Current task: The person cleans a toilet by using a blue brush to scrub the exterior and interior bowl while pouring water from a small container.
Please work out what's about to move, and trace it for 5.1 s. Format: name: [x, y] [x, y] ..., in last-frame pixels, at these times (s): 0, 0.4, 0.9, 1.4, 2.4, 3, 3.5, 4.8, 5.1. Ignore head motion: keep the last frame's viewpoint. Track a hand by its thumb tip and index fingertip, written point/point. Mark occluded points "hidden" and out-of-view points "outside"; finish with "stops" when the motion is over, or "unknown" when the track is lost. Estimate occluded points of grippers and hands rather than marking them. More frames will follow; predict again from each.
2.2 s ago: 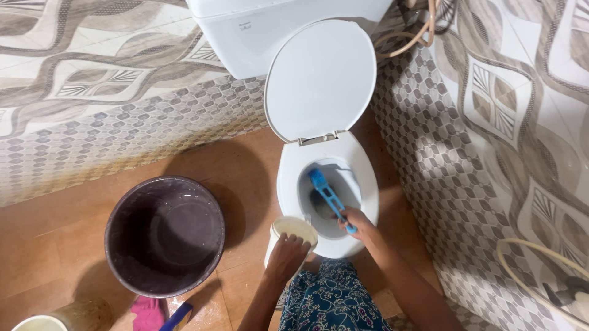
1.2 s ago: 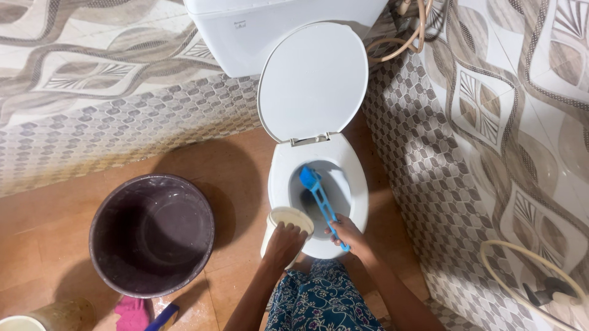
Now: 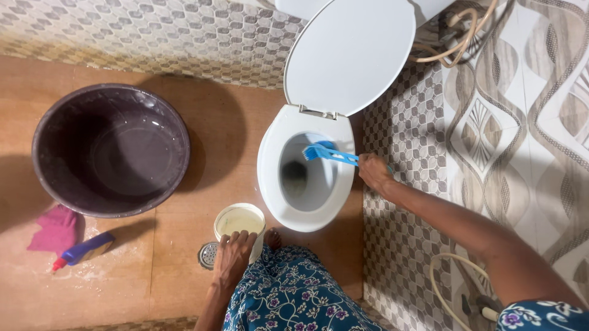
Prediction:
blue toilet brush: [339, 156] [316, 198] [335, 160] [308, 189] [329, 153] [311, 177] [312, 174] [334, 197] [339, 167]
small white plastic mug: [240, 229] [238, 229] [236, 231] [243, 226] [263, 198] [250, 211] [274, 196] [271, 185] [251, 191]
left hand: [246, 245]/[250, 239] [244, 246]/[248, 238] [243, 247]/[247, 238] [250, 242]/[255, 232] [272, 215]/[276, 206] [258, 229]/[263, 218] [295, 207]/[294, 206] [290, 197]/[289, 195] [268, 200]/[269, 197]
right hand: [374, 169]/[374, 162] [336, 200]/[337, 203] [346, 159]/[342, 157] [321, 199]/[318, 204] [355, 166]/[353, 160] [319, 179]/[316, 184] [325, 183]/[321, 187] [354, 224]/[350, 217] [356, 207]/[356, 196]

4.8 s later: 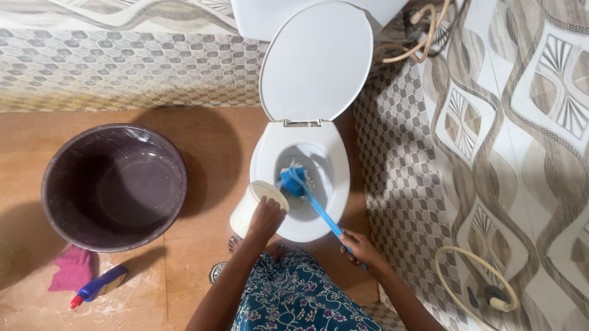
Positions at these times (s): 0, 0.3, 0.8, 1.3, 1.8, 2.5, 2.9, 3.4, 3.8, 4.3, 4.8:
blue toilet brush: [320, 211] [322, 180] [299, 181] [314, 167] [295, 176] [288, 227] [281, 182] [296, 220] [319, 255] [348, 243] [334, 183]
small white plastic mug: [257, 208] [236, 217] [242, 221] [257, 200] [237, 226] [231, 236] [237, 226] [232, 235] [245, 240] [303, 221] [272, 217]
left hand: [276, 217]/[276, 215] [254, 224]/[255, 221] [261, 234]/[264, 222] [272, 214]/[271, 207] [249, 235]/[250, 226] [260, 236]/[259, 236] [254, 235]/[256, 231] [246, 244]/[249, 237] [264, 249]/[268, 248] [321, 240]/[323, 235] [280, 233]/[285, 225]
right hand: [342, 236]/[339, 228] [343, 218]/[343, 207] [330, 220]/[326, 205] [337, 206]/[340, 195] [329, 216]/[326, 202] [340, 243]/[323, 236] [321, 215]/[316, 202] [344, 250]/[335, 239] [358, 298]/[351, 277] [360, 299]/[366, 277] [340, 234]/[343, 220]

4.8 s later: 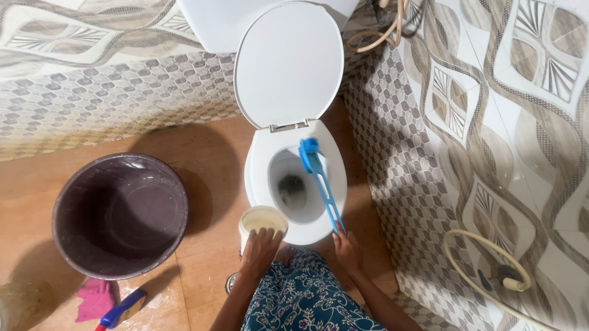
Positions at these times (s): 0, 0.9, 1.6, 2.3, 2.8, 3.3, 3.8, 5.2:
blue toilet brush: [322, 185] [316, 163] [329, 163] [330, 162] [288, 188] [277, 178] [275, 192] [300, 223]
small white plastic mug: [262, 229] [245, 233] [240, 238] [240, 170] [210, 252] [185, 289] [189, 291] [182, 276]
left hand: [273, 244]/[276, 234] [258, 253]/[260, 235] [257, 242]/[260, 230] [251, 187]/[256, 176] [220, 260]/[219, 246] [197, 296]/[193, 280] [203, 300]/[202, 284] [198, 284]/[199, 271]
right hand: [334, 235]/[336, 221] [327, 210]/[330, 198] [338, 211]/[341, 195] [339, 210]/[342, 196] [329, 221]/[323, 207] [320, 206]/[314, 193] [321, 206]/[311, 196] [349, 251]/[338, 238]

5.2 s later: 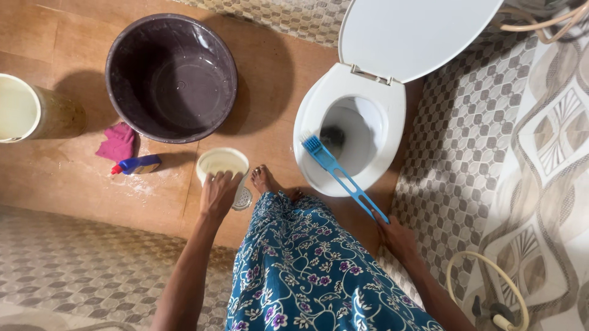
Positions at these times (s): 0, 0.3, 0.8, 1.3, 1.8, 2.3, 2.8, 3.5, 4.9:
blue toilet brush: [343, 177] [342, 133] [327, 185] [340, 156] [384, 137] [348, 127] [410, 132] [361, 137] [319, 184]
small white plastic mug: [223, 171] [222, 190] [233, 189] [288, 151] [279, 124] [271, 132] [276, 150] [255, 167] [228, 146]
left hand: [234, 185]/[239, 175] [229, 203]/[236, 193] [241, 201]/[250, 190] [316, 165]/[317, 165] [314, 131]/[310, 134] [298, 138]/[297, 139] [290, 159]/[295, 149] [266, 175]/[267, 167] [240, 164]/[244, 154]
right hand: [378, 225]/[374, 209] [375, 182]/[373, 166] [375, 221]/[364, 208] [362, 208]/[363, 192] [380, 188]/[387, 174] [358, 182]/[364, 165] [390, 176]/[401, 165] [373, 191]/[377, 174] [357, 233]/[346, 215]

